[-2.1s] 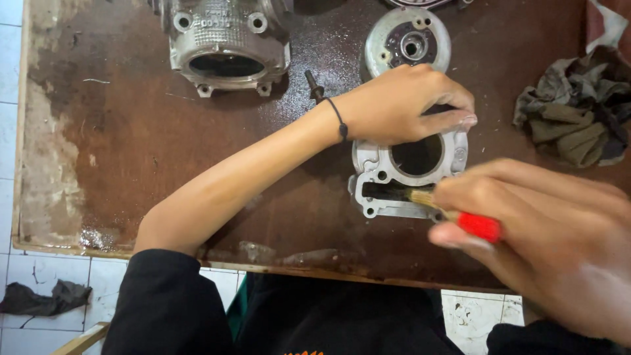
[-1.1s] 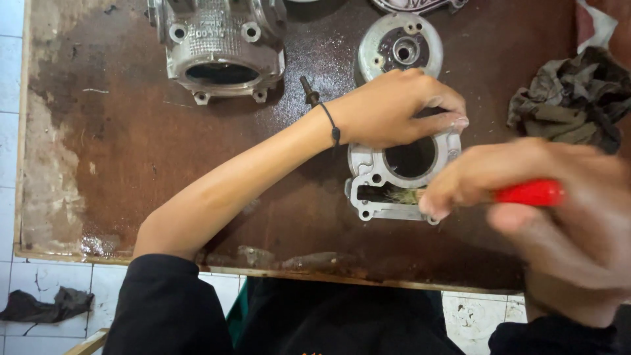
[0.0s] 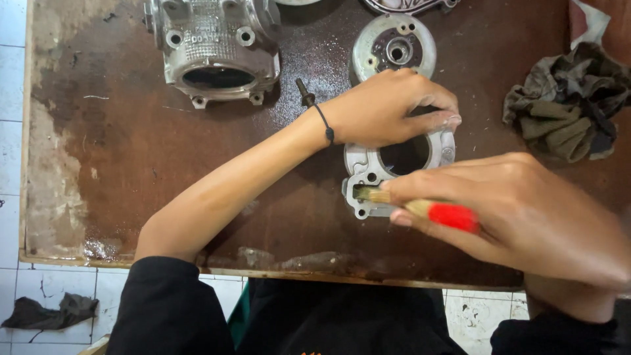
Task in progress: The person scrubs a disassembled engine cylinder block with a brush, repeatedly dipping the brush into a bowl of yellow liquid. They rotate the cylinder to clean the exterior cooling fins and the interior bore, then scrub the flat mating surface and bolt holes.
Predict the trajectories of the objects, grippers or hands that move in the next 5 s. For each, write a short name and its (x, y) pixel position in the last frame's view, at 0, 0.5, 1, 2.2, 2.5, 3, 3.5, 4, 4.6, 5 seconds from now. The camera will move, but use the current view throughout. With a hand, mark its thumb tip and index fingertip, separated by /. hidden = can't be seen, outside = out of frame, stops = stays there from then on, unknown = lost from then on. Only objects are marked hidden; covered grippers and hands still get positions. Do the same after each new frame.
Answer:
wooden paintbrush with red-tipped handle: (416, 206) (424, 205) (439, 234) (483, 190) (505, 183) (505, 213) (520, 178) (516, 182) (512, 289) (517, 263)
right hand: (408, 230)/(386, 200) (424, 228)/(410, 202) (434, 229)/(417, 205) (465, 206)/(451, 197) (487, 184)/(476, 174) (478, 238)/(457, 219) (495, 217)/(481, 198) (497, 216)/(475, 190) (482, 312)/(464, 283) (483, 280)/(472, 260)

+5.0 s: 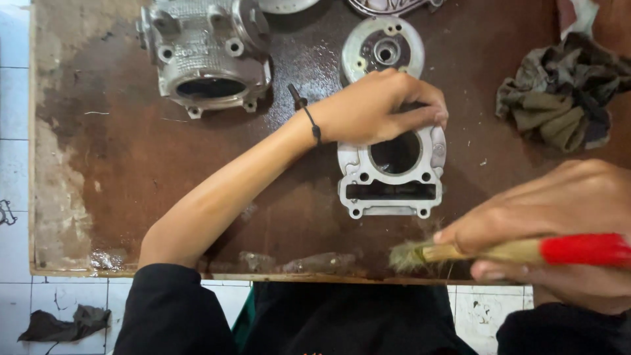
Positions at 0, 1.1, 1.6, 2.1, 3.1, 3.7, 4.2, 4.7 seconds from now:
wooden paintbrush with red-tipped handle: (503, 252) (509, 192) (518, 153) (520, 132) (451, 295) (414, 269) (454, 267) (448, 292)
right hand: (472, 271)/(460, 251) (495, 176)/(485, 163) (493, 182)/(481, 167) (506, 133)/(500, 115) (438, 275)/(416, 264) (424, 296)/(404, 268) (430, 253)/(402, 233) (436, 276)/(402, 251)

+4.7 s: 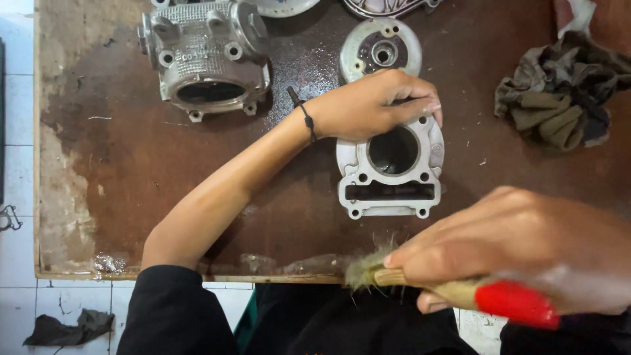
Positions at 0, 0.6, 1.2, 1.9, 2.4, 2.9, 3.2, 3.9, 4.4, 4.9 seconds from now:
wooden paintbrush with red-tipped handle: (449, 289) (454, 171) (447, 197) (417, 234) (421, 226) (392, 231) (424, 102) (470, 150) (461, 169) (448, 134)
left hand: (437, 111)/(436, 123) (435, 109)/(437, 122) (435, 105)/(440, 120) (435, 106)/(438, 120) (431, 107)/(436, 120) (424, 96)/(438, 116) (403, 108)/(425, 111) (412, 96)/(428, 111) (417, 92)/(435, 110) (417, 92)/(430, 113)
right hand: (436, 273)/(401, 248) (430, 226)/(407, 201) (412, 208)/(402, 181) (405, 239)/(390, 210) (404, 215)/(381, 194) (374, 220)/(362, 200) (389, 144)/(385, 136) (448, 158)/(443, 146) (441, 170)/(434, 154) (433, 162)/(430, 147)

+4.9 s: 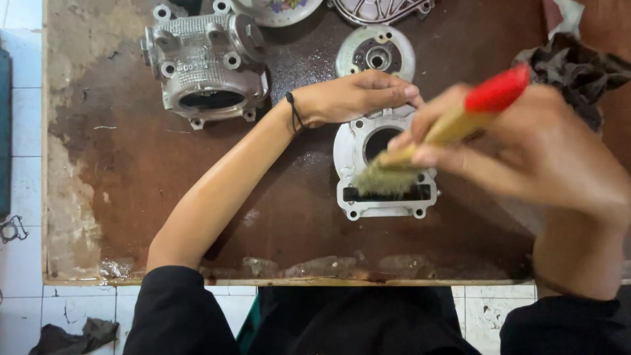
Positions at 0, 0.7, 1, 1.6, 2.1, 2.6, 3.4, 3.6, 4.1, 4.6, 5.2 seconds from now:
wooden paintbrush with red-tipped handle: (440, 134) (462, 88) (465, 94) (457, 108) (462, 161) (482, 157) (447, 115) (433, 125) (458, 81) (480, 115) (439, 201)
left hand: (411, 97)/(426, 117) (409, 100)/(427, 114) (410, 97)/(425, 116) (409, 98)/(425, 119) (411, 98)/(428, 119) (412, 97)/(426, 118) (410, 97)/(425, 115) (412, 97)/(426, 118) (399, 99)/(415, 99) (403, 102)/(421, 109) (411, 98)/(425, 121)
right hand: (426, 162)/(423, 147) (437, 120)/(434, 107) (437, 129)/(436, 110) (425, 148)/(428, 136) (438, 163)/(435, 151) (447, 149)/(446, 137) (425, 144)/(422, 125) (418, 154)/(410, 141) (434, 99)/(443, 82) (407, 139)/(406, 108) (385, 185)/(363, 160)

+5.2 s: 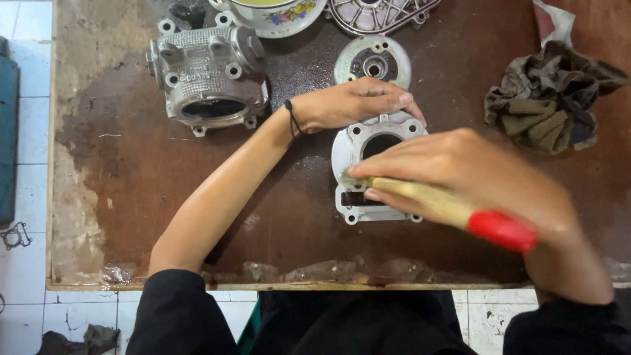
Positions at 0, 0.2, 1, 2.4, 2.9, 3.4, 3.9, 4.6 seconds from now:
wooden paintbrush with red-tipped handle: (434, 202) (444, 132) (433, 128) (450, 118) (450, 104) (473, 118) (473, 138) (469, 88)
left hand: (406, 101)/(420, 123) (403, 101)/(416, 121) (401, 102)/(417, 115) (391, 110)/(410, 105) (399, 104)/(418, 114) stops
right hand: (381, 187)/(358, 163) (387, 159)/(377, 137) (378, 157)/(379, 144) (372, 154)/(366, 135) (384, 156)/(379, 142) (384, 151)/(379, 131) (386, 167)/(378, 149) (402, 139)/(397, 129)

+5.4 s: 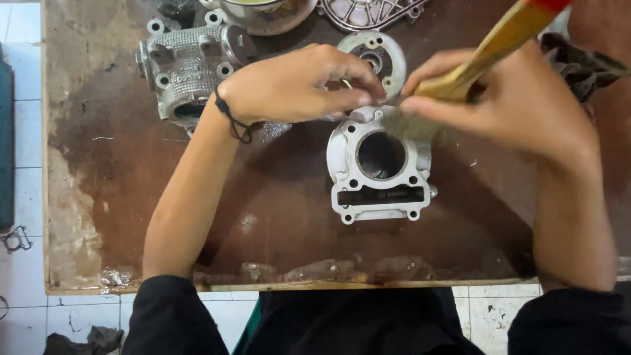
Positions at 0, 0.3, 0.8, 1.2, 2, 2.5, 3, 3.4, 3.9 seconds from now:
wooden paintbrush with red-tipped handle: (473, 67) (487, 77) (469, 55) (486, 73) (467, 58) (483, 78) (474, 55) (464, 49) (457, 96)
left hand: (367, 96)/(378, 98) (337, 126)/(356, 110) (323, 123)/(357, 112) (329, 123)/(357, 111) (325, 127)/(355, 112) (332, 132)/(361, 118) (326, 130)/(362, 119) (333, 129)/(357, 118) (330, 130)/(352, 118)
right hand: (412, 129)/(411, 109) (415, 115)/(415, 99) (413, 111)/(410, 99) (407, 109)/(409, 95) (399, 102)/(398, 87) (405, 84)/(411, 75) (408, 88)/(409, 73) (409, 110)/(407, 100) (385, 144)/(379, 127)

